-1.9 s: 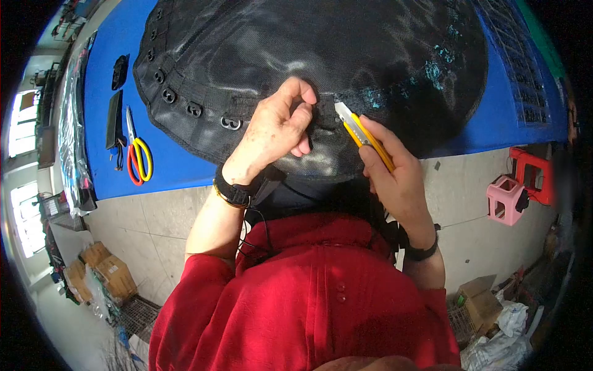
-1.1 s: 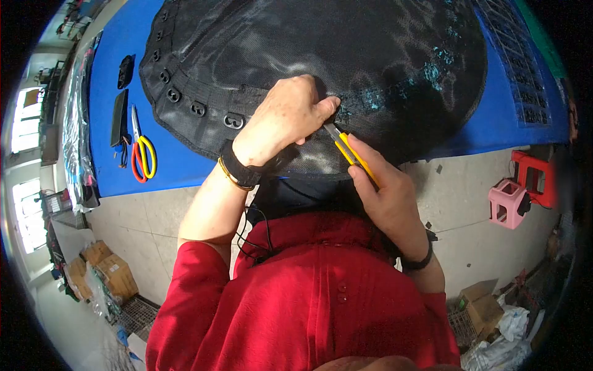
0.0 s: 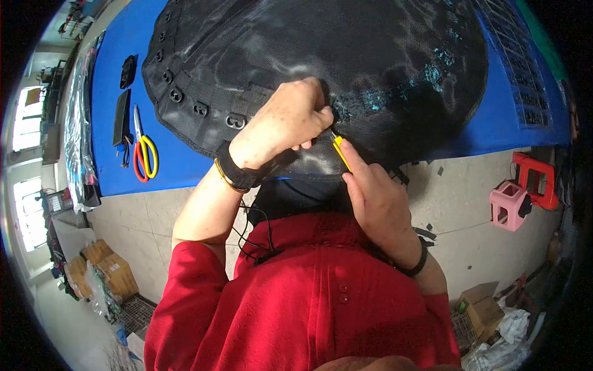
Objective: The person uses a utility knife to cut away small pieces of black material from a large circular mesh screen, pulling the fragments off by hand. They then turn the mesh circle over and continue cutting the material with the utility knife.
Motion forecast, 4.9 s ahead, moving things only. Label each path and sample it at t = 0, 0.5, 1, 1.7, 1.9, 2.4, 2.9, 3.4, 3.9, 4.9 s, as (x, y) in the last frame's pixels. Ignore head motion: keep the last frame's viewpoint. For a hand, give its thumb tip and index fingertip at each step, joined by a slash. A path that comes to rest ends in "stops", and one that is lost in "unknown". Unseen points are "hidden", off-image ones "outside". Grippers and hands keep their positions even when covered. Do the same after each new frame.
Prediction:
yellow utility knife: (343, 151) (363, 152) (356, 135) (353, 148) (353, 153) (358, 148) (354, 132) (351, 149) (358, 141) (355, 140)
left hand: (328, 111)/(321, 111) (320, 107)/(317, 108) (316, 106)/(311, 107) (322, 107)/(317, 107) (328, 107)/(318, 109) (322, 106)/(311, 106) (318, 106)/(307, 104) (320, 106)/(308, 102) (314, 105)/(306, 102) (313, 103)/(306, 103)
right hand: (346, 181)/(347, 143) (364, 171)/(367, 137) (356, 151)/(359, 121) (354, 164)/(356, 130) (354, 168)/(356, 133) (361, 165)/(362, 132) (357, 147)/(357, 117) (356, 166)/(355, 132) (363, 159)/(363, 128) (359, 155)/(359, 122)

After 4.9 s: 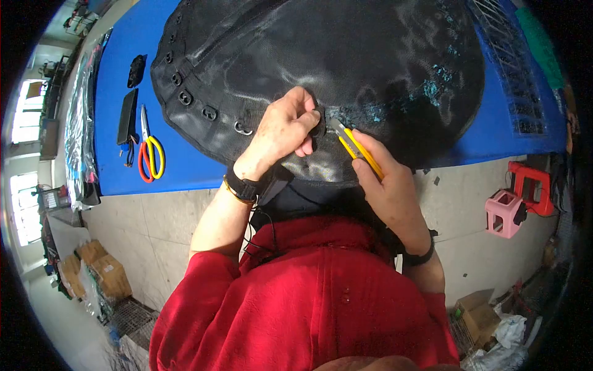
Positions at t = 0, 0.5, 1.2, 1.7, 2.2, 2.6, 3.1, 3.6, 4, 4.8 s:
yellow utility knife: (357, 148) (401, 133) (435, 115) (432, 109) (429, 91) (422, 110) (405, 124) (416, 112) (417, 110) (394, 111)
left hand: (318, 113)/(311, 113) (316, 114)/(312, 111) (318, 114)/(312, 112) (318, 113)/(312, 109) (318, 96)/(313, 97) (326, 98)/(321, 100) (337, 97)/(327, 95) stops
right hand: (360, 162)/(360, 132) (401, 149)/(405, 122) (434, 127)/(436, 104) (433, 120)/(431, 100) (431, 102)/(428, 84) (425, 125)/(423, 100) (412, 142)/(412, 116) (426, 116)/(426, 96) (407, 104)/(410, 91) (379, 102)/(377, 89)

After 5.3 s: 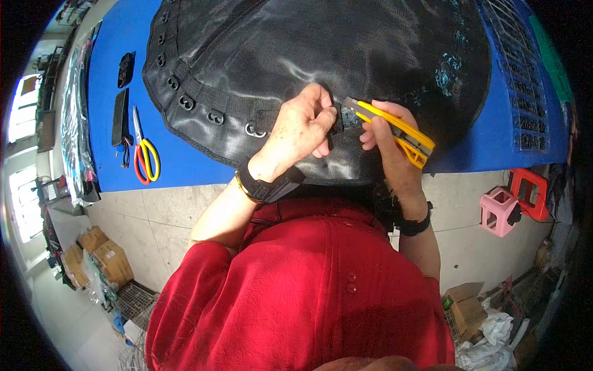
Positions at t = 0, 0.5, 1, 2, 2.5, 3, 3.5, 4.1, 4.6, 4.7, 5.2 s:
yellow utility knife: (393, 130) (394, 132) (397, 131) (394, 133) (392, 138) (394, 143) (397, 143) (396, 146) (396, 149) (396, 148) (403, 135)
right hand: (376, 120)/(376, 104) (378, 122)/(375, 113) (382, 120)/(381, 104) (375, 125)/(375, 107) (373, 128)/(373, 113) (376, 131)/(374, 124) (378, 130)/(377, 128) (374, 133)/(377, 133) (366, 135)/(373, 126) (366, 134)/(372, 126) (383, 118)/(379, 110)

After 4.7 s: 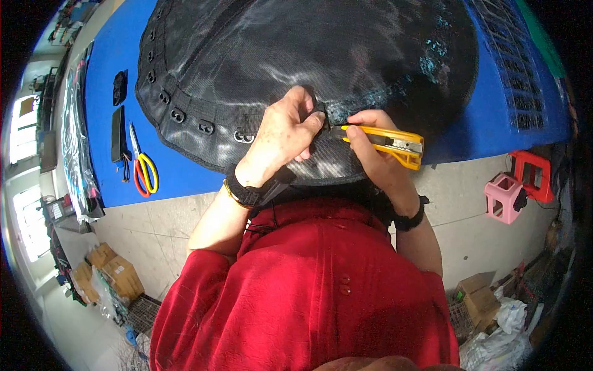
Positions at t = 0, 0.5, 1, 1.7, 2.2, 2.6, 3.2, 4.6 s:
yellow utility knife: (383, 141) (387, 126) (377, 127) (375, 127) (381, 132) (376, 128) stops
left hand: (323, 115)/(310, 114) (318, 115)/(306, 114) (315, 111)/(310, 110) (314, 110)/(308, 112) (316, 110)/(308, 113) (314, 111)/(308, 113) (314, 111)/(308, 113) (333, 131)/(303, 109)
right hand: (350, 130)/(355, 121) (364, 111)/(361, 104) (351, 112)/(350, 99) (348, 112)/(348, 101) (351, 119)/(351, 108) (348, 115)/(347, 102) (347, 113)/(347, 100) (347, 118)/(347, 107)

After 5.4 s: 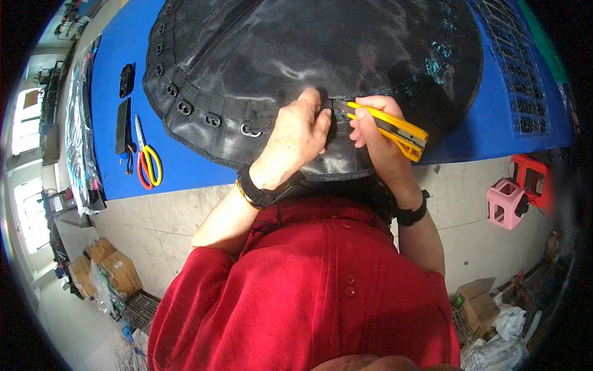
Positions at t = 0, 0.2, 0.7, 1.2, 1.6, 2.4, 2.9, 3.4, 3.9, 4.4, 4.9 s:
yellow utility knife: (386, 127) (385, 126) (385, 128) (386, 132) (387, 134) (385, 128) (384, 124) (406, 111) (393, 94) stops
left hand: (330, 111)/(318, 111) (328, 110)/(316, 115) (328, 111)/(315, 115) (326, 112)/(323, 100) (325, 110)/(321, 101) (322, 109)/(316, 102) (320, 108)/(315, 103) (320, 108)/(314, 102) (319, 109)/(315, 102) (316, 109)/(313, 106) (314, 112)/(312, 108)
right hand: (358, 113)/(359, 102) (357, 112)/(358, 102) (355, 114)/(357, 106) (357, 116)/(359, 114) (359, 120)/(359, 120) (355, 112)/(357, 104) (356, 106)/(355, 98) (380, 102)/(379, 107) (371, 103)/(385, 111) (399, 304)/(407, 290) unknown

